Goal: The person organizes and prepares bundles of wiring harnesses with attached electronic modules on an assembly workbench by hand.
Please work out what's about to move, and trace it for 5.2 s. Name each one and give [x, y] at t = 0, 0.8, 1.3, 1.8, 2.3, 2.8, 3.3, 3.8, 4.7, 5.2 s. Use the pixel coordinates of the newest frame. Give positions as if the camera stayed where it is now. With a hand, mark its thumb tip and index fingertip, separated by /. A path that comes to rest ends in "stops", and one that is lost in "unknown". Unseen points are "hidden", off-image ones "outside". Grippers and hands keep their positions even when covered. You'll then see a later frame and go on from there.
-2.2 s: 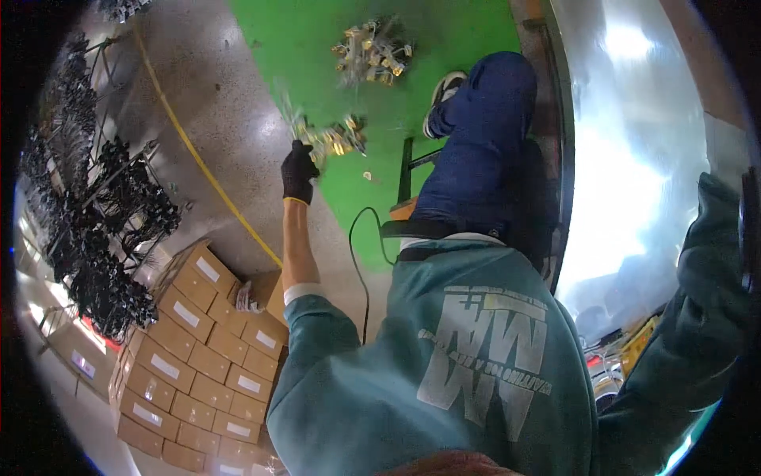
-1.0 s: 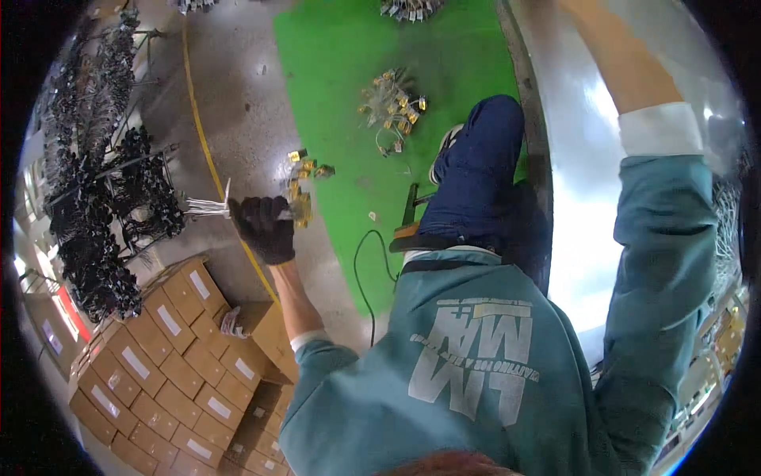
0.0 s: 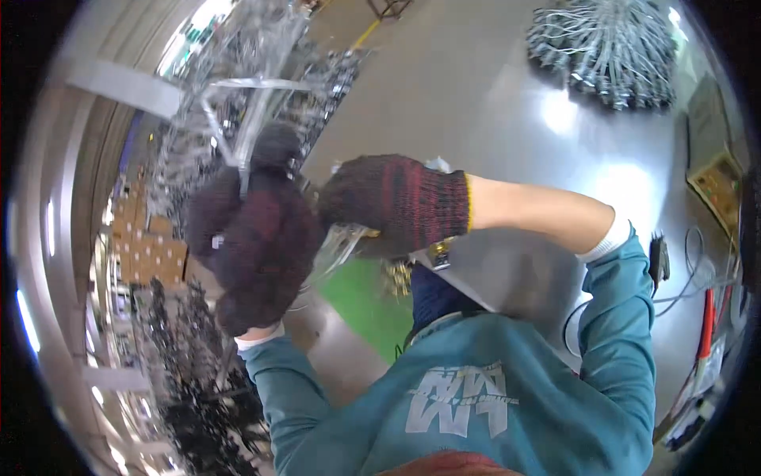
bundle of white wires with gray and brass modules: [337, 244] [503, 134] [570, 157] [557, 152] [531, 129] [534, 136] [516, 141] [502, 131] [509, 139] [506, 145]
left hand: [219, 164]/[269, 116] [451, 141]/[454, 162] [509, 152]/[519, 148] [521, 107]/[526, 108] [500, 96]/[505, 77] [500, 109]/[511, 95] [505, 117]/[511, 102] [500, 117]/[504, 101] [489, 106]/[495, 99] [486, 103]/[494, 98]
right hand: [357, 253]/[322, 219] [484, 154]/[485, 156] [540, 165]/[540, 167] [542, 214]/[544, 198] [541, 196]/[564, 145] [542, 198]/[571, 142] [492, 204]/[497, 157] [441, 212]/[429, 185] [537, 187]/[565, 154] [513, 195]/[534, 180]

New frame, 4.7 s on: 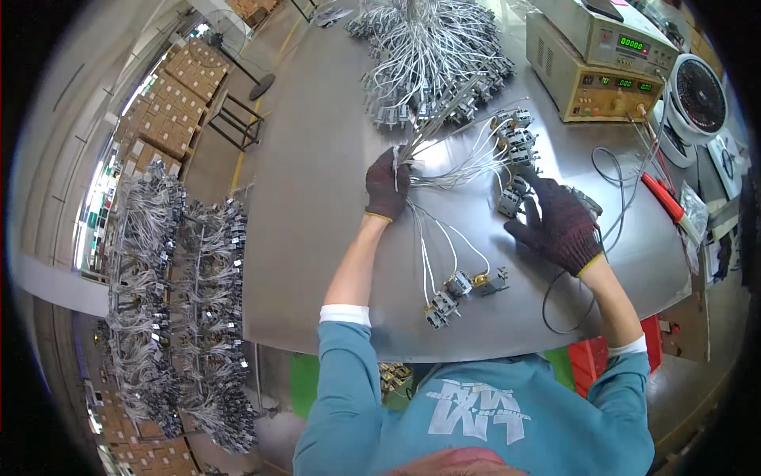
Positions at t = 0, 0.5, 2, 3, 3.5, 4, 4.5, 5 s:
bundle of white wires with gray and brass modules: [452, 190] [450, 198] [455, 224] [451, 223] [448, 216] [449, 221] stops
left hand: [405, 163]/[407, 152] [399, 160]/[403, 150] [407, 166]/[411, 148] [408, 169]/[414, 151] [411, 167]/[419, 153] [422, 167]/[423, 151] [424, 167]/[422, 154] [415, 168]/[421, 155]
right hand: [515, 226]/[524, 173] [496, 251]/[504, 219] [508, 237]/[519, 193] [553, 199]/[558, 162] [541, 145]/[534, 127] [512, 207]/[510, 190] stops

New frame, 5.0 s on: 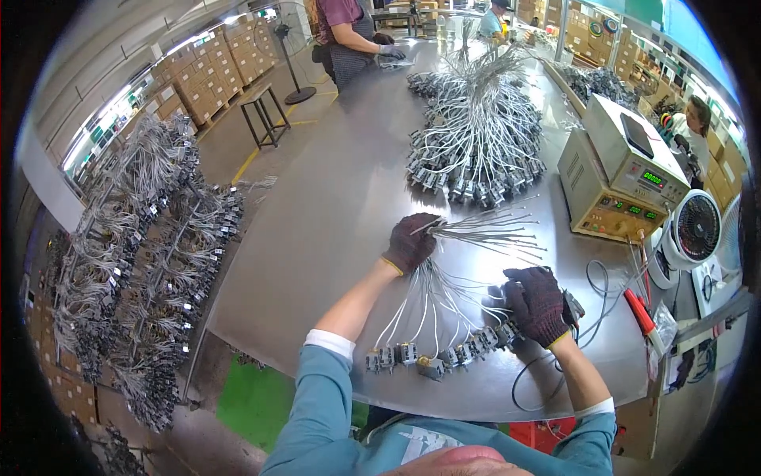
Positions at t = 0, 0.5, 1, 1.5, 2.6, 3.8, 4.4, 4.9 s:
bundle of white wires with gray and brass modules: [442, 290] [440, 291] [439, 287] [442, 296] [439, 293] [441, 297] [436, 303] [467, 306]
left hand: [431, 234]/[439, 224] [431, 235]/[440, 223] [430, 236]/[435, 221] [426, 235]/[434, 216] [437, 227]/[439, 206] [433, 230]/[438, 206] [415, 272]/[418, 256] [466, 304]/[496, 279]
right hand: [510, 289]/[511, 276] [510, 290]/[511, 276] [508, 290]/[510, 274] [506, 292]/[510, 275] [509, 285]/[509, 268] [513, 289]/[513, 271] [510, 300]/[512, 281] [525, 287]/[523, 273]

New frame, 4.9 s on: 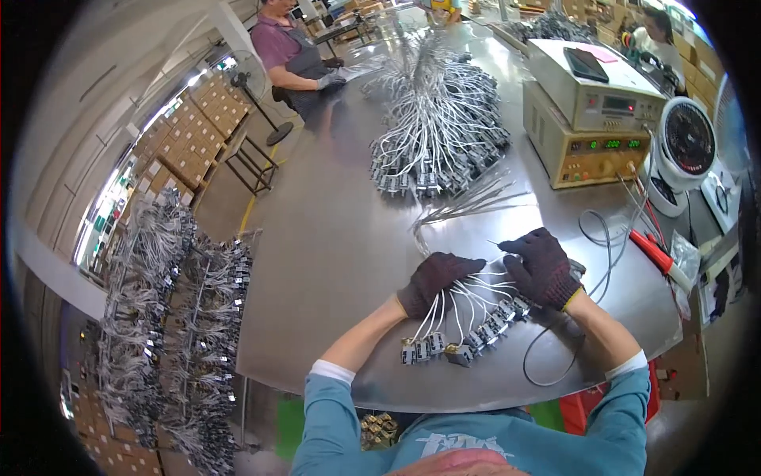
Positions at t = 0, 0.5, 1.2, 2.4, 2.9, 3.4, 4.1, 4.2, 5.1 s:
left hand: [457, 294]/[480, 262] [438, 289]/[467, 256] [437, 290]/[463, 254] [434, 290]/[463, 253] [436, 285]/[462, 252] [435, 288]/[462, 254] [445, 277]/[465, 254] [444, 278]/[464, 255] [442, 284]/[463, 255]
right hand: [510, 262]/[506, 249] [492, 260]/[488, 247] stops

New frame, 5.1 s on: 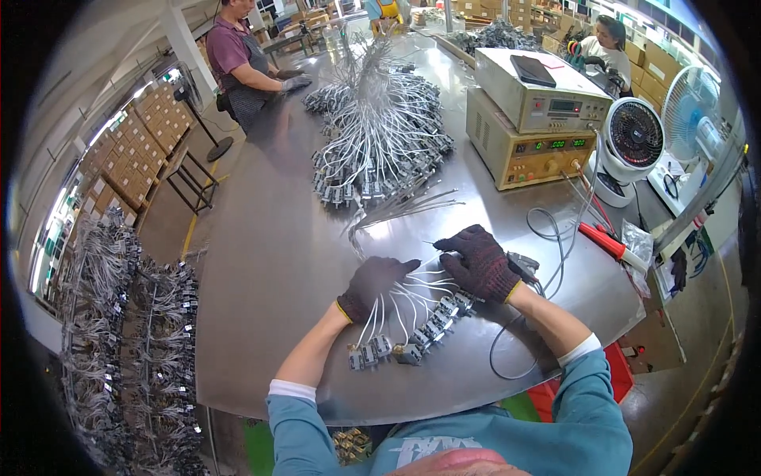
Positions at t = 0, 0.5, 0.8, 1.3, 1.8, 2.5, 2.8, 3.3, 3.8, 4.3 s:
bundle of white wires with gray and brass modules: [404, 295] [406, 294] [405, 294] [405, 295] [405, 292] [406, 294] [404, 302] [410, 310] stops
left hand: [400, 290]/[418, 260] [401, 291]/[419, 259] [398, 287]/[418, 260] [397, 293]/[419, 261] [397, 288]/[418, 259] [395, 293]/[416, 261] [398, 298]/[427, 274] [404, 291]/[433, 279] [400, 298]/[432, 278] [396, 296]/[426, 274]
right hand: [445, 262]/[443, 247] [447, 261]/[444, 246] [447, 261]/[442, 246] [446, 263]/[443, 247] [448, 259]/[443, 244] [446, 261]/[440, 248] [455, 285]/[451, 266] [522, 276]/[520, 256] [526, 257]/[529, 241] [529, 266]/[528, 252]

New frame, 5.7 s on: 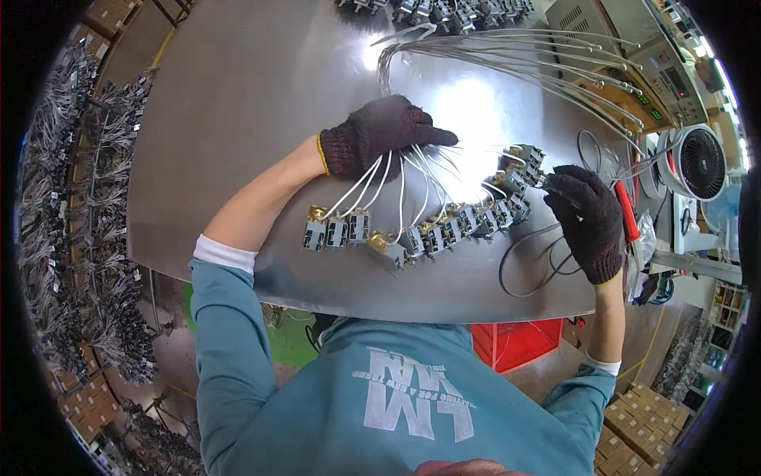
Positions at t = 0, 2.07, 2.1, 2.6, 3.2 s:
black test probe with cable: [554, 186] [541, 201] [541, 202] [535, 210] [533, 196]
right hand: [555, 202]/[556, 179] [546, 217]/[544, 200] [545, 219]/[545, 202] [535, 223]/[541, 206] [535, 210]/[537, 191]

